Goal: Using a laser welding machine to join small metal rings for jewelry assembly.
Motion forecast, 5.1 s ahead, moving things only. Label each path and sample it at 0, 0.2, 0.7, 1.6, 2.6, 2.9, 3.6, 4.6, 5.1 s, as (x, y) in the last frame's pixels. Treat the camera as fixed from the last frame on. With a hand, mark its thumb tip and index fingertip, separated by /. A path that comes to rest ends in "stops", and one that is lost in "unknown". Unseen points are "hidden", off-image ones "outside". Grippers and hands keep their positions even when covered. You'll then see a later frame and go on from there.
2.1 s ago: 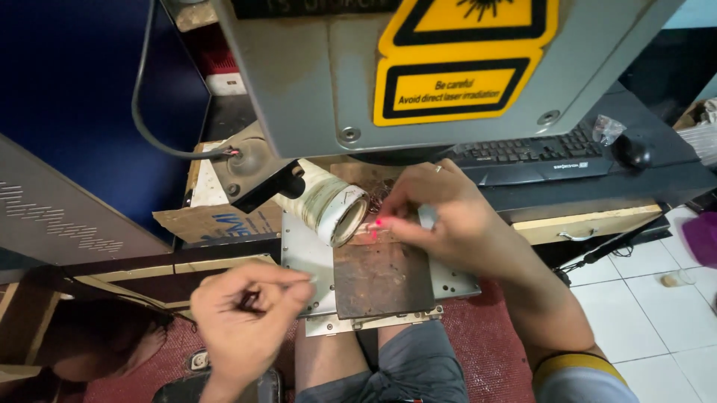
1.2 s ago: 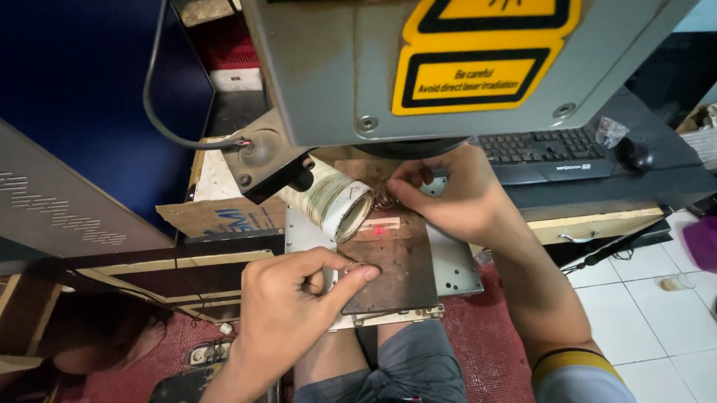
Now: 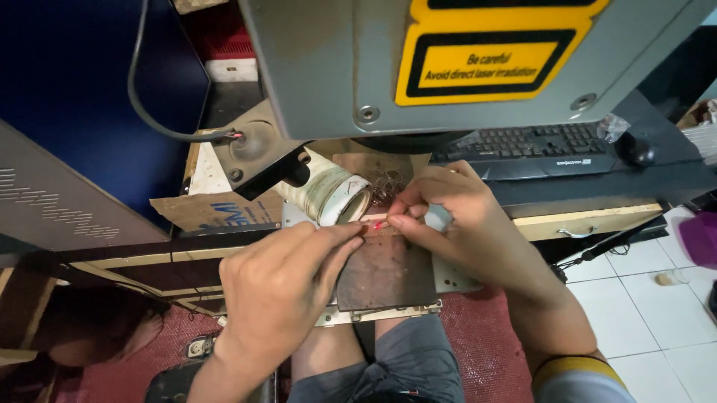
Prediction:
small metal ring: (376, 226) (374, 224) (378, 224) (379, 223) (379, 223) (379, 223) (379, 223) (384, 186) hidden
small metal ring: hidden hidden hidden hidden hidden hidden hidden (367, 260) (381, 247)
left hand: (358, 236)/(355, 230) (340, 226)/(357, 225) (365, 209)/(353, 249) (350, 286)/(330, 243) (189, 246)/(179, 232) (204, 248)/(181, 225) (184, 240)/(185, 237) (367, 265)/(357, 259) (376, 253)/(372, 244)
right hand: (390, 216)/(399, 219) (382, 219)/(388, 215) (386, 218)/(393, 215) (436, 298)/(421, 201) (448, 195)/(485, 150) (452, 194)/(491, 149) (479, 163)/(485, 143) (389, 178)/(388, 187) (379, 254)/(391, 247)

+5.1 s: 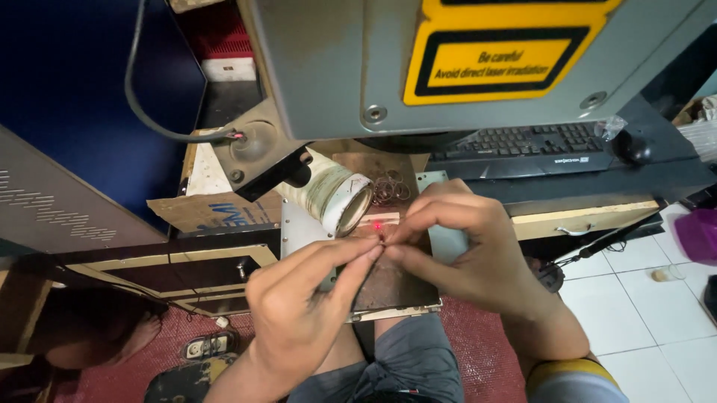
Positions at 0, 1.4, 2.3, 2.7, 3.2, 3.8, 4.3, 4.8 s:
small metal ring: (382, 245) (380, 223) stops
left hand: (378, 252)/(373, 243) (360, 207)/(357, 242) (344, 282)/(329, 235) (345, 284)/(328, 235) (258, 250)/(276, 258) (191, 252)/(163, 233) (170, 245)/(172, 241) (275, 262)/(259, 257)
right hand: (381, 252)/(393, 245) (390, 219)/(390, 206) (436, 290)/(420, 199) (434, 289)/(421, 200) (486, 181)/(461, 147) (483, 166)/(501, 143) (441, 197)/(449, 178) (396, 224)/(396, 204)

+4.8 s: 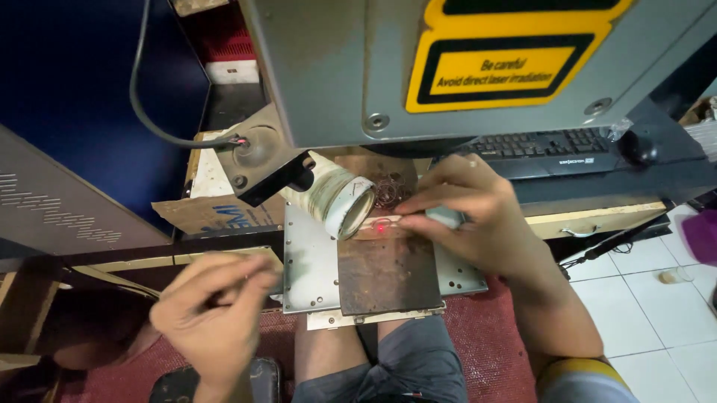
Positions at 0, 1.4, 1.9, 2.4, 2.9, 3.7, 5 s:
small metal ring: hidden (381, 260) (382, 252) (387, 239) (378, 224) stops
left hand: (279, 263)/(264, 258) (373, 266)/(370, 255) (372, 268)/(373, 248) (381, 251)/(370, 240) (363, 215)/(360, 221) (358, 197)/(360, 228) (347, 303)/(326, 238)
right hand: (401, 225)/(400, 206) (384, 263)/(391, 256) (398, 268)/(389, 265) (390, 248)/(394, 240) (389, 221)/(393, 221) (387, 224)/(390, 217) (440, 300)/(421, 208)

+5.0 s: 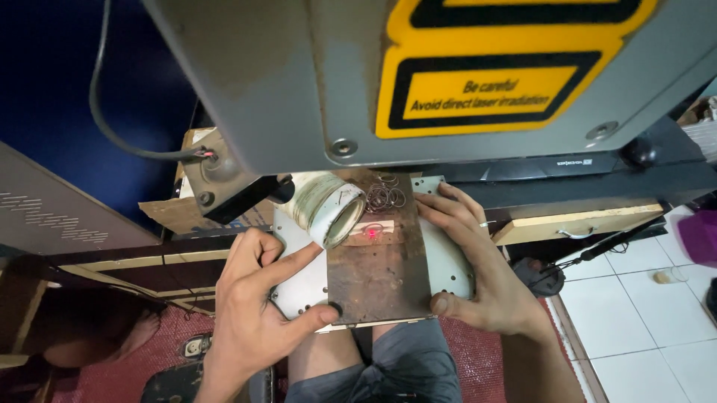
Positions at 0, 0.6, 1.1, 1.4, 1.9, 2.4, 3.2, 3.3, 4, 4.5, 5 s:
small metal ring: hidden hidden hidden hidden hidden hidden (350, 273) (357, 279) (376, 278) (382, 280) (376, 237)
left hand: (337, 311)/(316, 242) (204, 262)/(225, 222) (204, 266)/(177, 226) (190, 267)/(158, 243) (167, 264)/(150, 240) (271, 285)/(228, 280) (345, 282)/(336, 268) (351, 283)/(338, 251) (377, 288)/(355, 259) (378, 283)/(375, 278) (356, 257)/(338, 237)
right hand: (433, 309)/(415, 212) (468, 174)/(480, 148) (455, 190)/(486, 163) (457, 191)/(495, 155) (491, 171)/(515, 149) (403, 234)/(398, 221) (391, 159)/(385, 143) (398, 156)/(391, 139) (392, 271)/(384, 275) (393, 294)/(385, 288) (388, 234)/(390, 230)

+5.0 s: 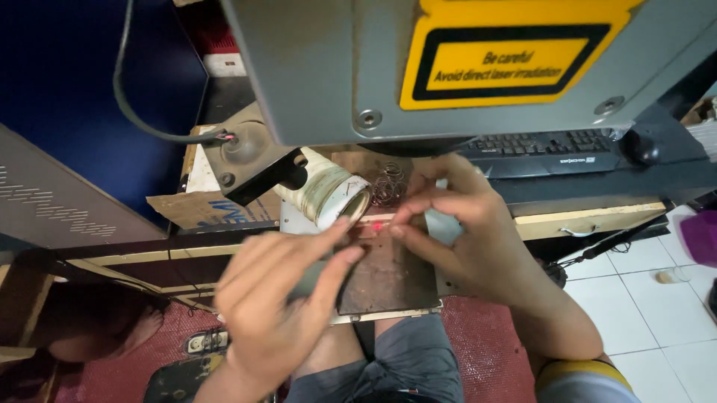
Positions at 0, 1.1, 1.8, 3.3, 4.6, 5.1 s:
left hand: (362, 246)/(345, 226) (332, 287)/(282, 234) (342, 286)/(326, 234) (267, 257)/(263, 225) (345, 323)/(355, 288) (346, 310)/(356, 285)
right hand: (393, 226)/(395, 222) (434, 263)/(431, 181) (437, 296)/(422, 202) (453, 193)/(484, 183) (384, 225)/(386, 218) (425, 180)/(438, 132)

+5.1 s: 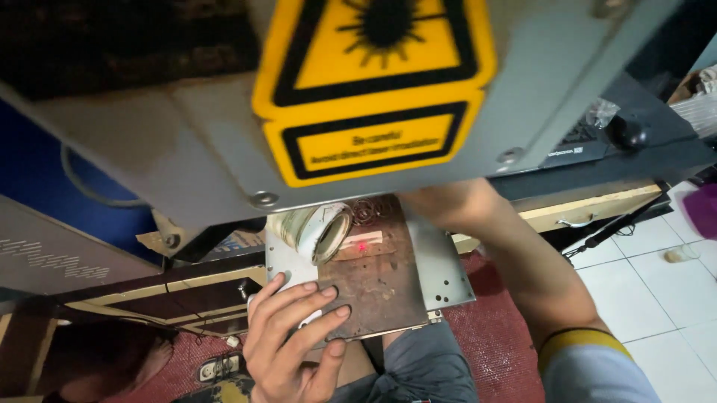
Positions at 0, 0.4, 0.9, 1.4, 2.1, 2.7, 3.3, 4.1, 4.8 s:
clear plastic bag of rings: hidden hidden hidden (499, 148) (458, 354) (420, 353) (418, 349) (439, 340) (370, 261)
left hand: (334, 340)/(345, 312) (335, 339)/(343, 308) (221, 352)/(227, 331) (325, 396)/(325, 371) (429, 380)/(422, 342) (365, 378)/(365, 340) (355, 362)/(355, 353) (401, 379)/(383, 372) outside/(229, 303)
right hand: (406, 196)/(413, 149) (450, 162)/(464, 142) (498, 133)/(511, 135) (503, 138)/(496, 131) (478, 341)/(465, 324) (459, 364)/(452, 343) (467, 354)/(462, 333) outside/(552, 264) (436, 266)/(415, 248)

